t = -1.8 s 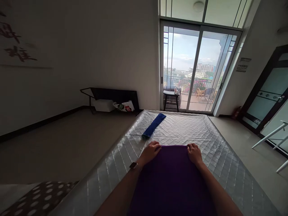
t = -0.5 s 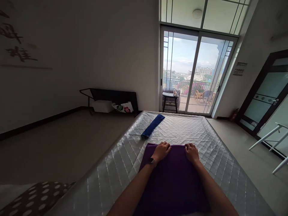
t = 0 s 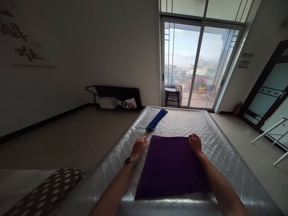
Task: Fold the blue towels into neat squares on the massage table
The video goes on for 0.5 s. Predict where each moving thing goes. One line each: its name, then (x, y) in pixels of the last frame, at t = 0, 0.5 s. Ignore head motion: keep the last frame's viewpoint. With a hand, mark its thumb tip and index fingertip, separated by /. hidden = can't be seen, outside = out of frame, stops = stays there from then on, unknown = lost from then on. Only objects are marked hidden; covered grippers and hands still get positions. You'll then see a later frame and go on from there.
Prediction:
left hand: (147, 139)/(148, 140) (149, 175)/(142, 180)
right hand: (190, 138)/(188, 136) (203, 175)/(204, 169)

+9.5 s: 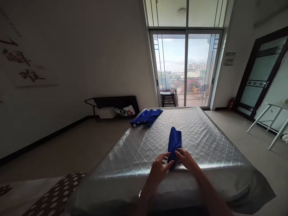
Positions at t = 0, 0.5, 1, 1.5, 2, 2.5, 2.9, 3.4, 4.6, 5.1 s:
blue towel: (174, 146) (176, 142) (174, 143) (169, 149) (177, 150) (177, 147) (176, 147) (176, 146) (174, 149) (153, 161)
left hand: (173, 159)/(171, 153) (173, 155)/(170, 147) (167, 151)/(167, 153) (156, 151)/(153, 152) (174, 164)/(177, 161) (179, 162)/(181, 162) (180, 162)/(180, 163) (177, 159)/(176, 158) (149, 144)/(149, 143) unknown
right hand: (173, 149)/(173, 150) (175, 149)/(174, 147) (171, 161)/(168, 151) (179, 155)/(171, 152) (184, 149)/(178, 148) (183, 150)/(183, 152) (179, 151)/(181, 159) (176, 153)/(180, 160) (184, 150)/(184, 149) (233, 140)/(231, 137)

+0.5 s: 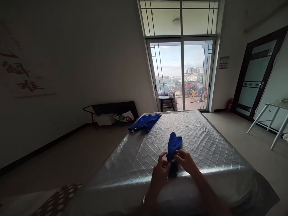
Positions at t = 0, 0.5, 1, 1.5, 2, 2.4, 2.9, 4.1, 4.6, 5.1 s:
blue towel: (174, 148) (172, 148) (167, 155) (174, 155) (175, 153) (174, 152) (174, 152) (171, 155) (150, 169) (156, 146)
left hand: (171, 161)/(168, 153) (165, 157)/(164, 159) (153, 158)/(151, 159) (172, 170)/(175, 167) (177, 168)/(179, 168) (178, 168)/(178, 170) (174, 165)/(174, 165) (145, 150)/(145, 150) unknown
right hand: (172, 154)/(172, 153) (169, 168)/(165, 157) (177, 160)/(169, 158) (181, 154)/(175, 154) (181, 155)/(181, 157) (176, 157)/(179, 165) (174, 159)/(177, 166) (180, 155)/(181, 155) (229, 142)/(227, 140) unknown

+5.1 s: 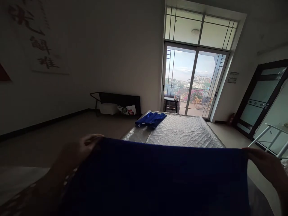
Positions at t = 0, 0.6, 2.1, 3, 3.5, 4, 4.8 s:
blue towel: (166, 144) (174, 125) (170, 153) stops

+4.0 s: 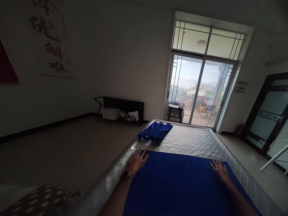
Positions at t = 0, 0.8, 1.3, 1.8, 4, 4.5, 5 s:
left hand: (147, 154)/(145, 149) (146, 155)/(144, 149) (147, 155)/(144, 149) (146, 155)/(144, 149) (171, 174)/(172, 167) (128, 170)/(129, 162) (166, 190)/(168, 176)
right hand: (210, 163)/(210, 158) (217, 165)/(218, 160) (218, 165)/(218, 159) (217, 165)/(218, 160) (186, 170)/(188, 161) (234, 178)/(234, 170) (187, 193)/(190, 178)

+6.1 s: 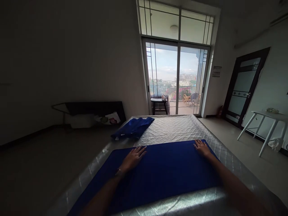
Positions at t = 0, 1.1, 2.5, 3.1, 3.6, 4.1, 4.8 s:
blue towel: (162, 172) (161, 169) (122, 177) (118, 177) (153, 175) hidden (154, 162)
right hand: (193, 144)/(194, 139) (203, 140)/(202, 140) (114, 152)/(113, 152) (134, 135)/(130, 135) (186, 112)/(186, 112) (197, 113)/(196, 110) (156, 116)/(154, 114)

